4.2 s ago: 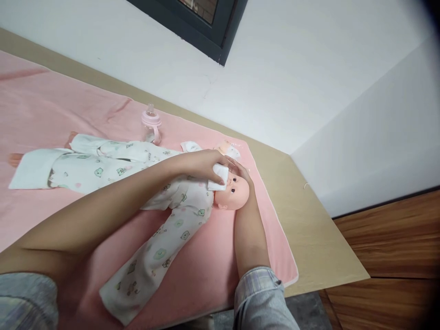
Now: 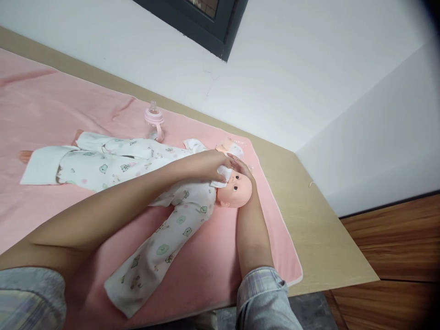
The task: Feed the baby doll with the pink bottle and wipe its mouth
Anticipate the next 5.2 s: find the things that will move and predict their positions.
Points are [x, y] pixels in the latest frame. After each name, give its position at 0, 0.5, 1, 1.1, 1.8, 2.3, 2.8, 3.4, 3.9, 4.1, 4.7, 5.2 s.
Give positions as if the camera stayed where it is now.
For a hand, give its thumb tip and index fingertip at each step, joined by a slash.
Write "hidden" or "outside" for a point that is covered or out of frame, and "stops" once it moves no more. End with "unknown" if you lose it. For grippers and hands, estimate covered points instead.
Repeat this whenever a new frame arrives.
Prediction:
white folded wipe: [221, 176] [220, 172] [222, 169] [223, 168] [225, 170] [227, 173] [224, 164] [210, 147] [239, 140] [246, 144] [237, 149] [226, 156]
left hand: [222, 179]/[222, 180] [220, 174]/[220, 175] [222, 170]/[219, 172] [222, 170]/[220, 171] [227, 172]/[225, 173] [227, 173]/[232, 175] [224, 163]/[223, 164] [207, 145]/[215, 139] [196, 129]/[202, 112] [184, 110]/[185, 98] [165, 98]/[163, 94] [146, 102]/[141, 91]

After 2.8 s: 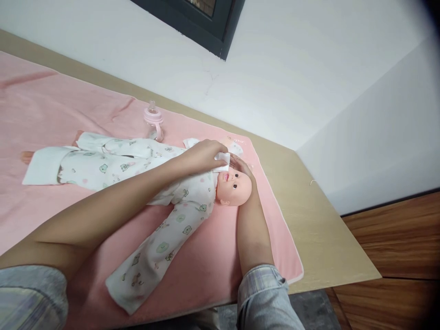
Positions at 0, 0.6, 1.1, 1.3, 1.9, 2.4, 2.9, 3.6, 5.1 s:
white folded wipe: [222, 161] [208, 145] [238, 138] [245, 143] [236, 147] [225, 154] stops
pink baby bottle: [154, 122] [154, 122] [154, 122] [154, 122] [154, 122] [154, 122] [147, 119] [147, 119] [218, 126]
left hand: [222, 161]/[222, 162] [206, 144]/[214, 138] [194, 128]/[200, 110] [182, 109]/[183, 97] [162, 97]/[161, 94] [144, 102]/[139, 91] [161, 125]/[146, 104] [163, 125]/[149, 104] [219, 146]/[224, 107]

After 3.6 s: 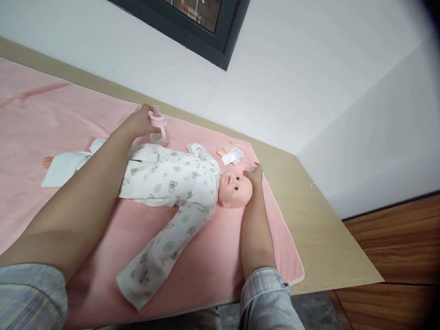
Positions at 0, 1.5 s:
pink baby bottle: [157, 127] [223, 134]
left hand: [169, 131]/[157, 112] [221, 151]/[226, 116]
right hand: [244, 171]/[254, 163] [214, 138]/[246, 104]

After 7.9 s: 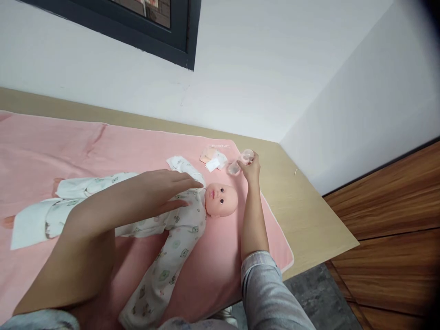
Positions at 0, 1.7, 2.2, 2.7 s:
pink baby bottle: [246, 159] hidden hidden [123, 159]
right hand: [238, 161]/[249, 152] [227, 175]/[234, 169] [228, 173]/[238, 164] [229, 171]/[238, 165]

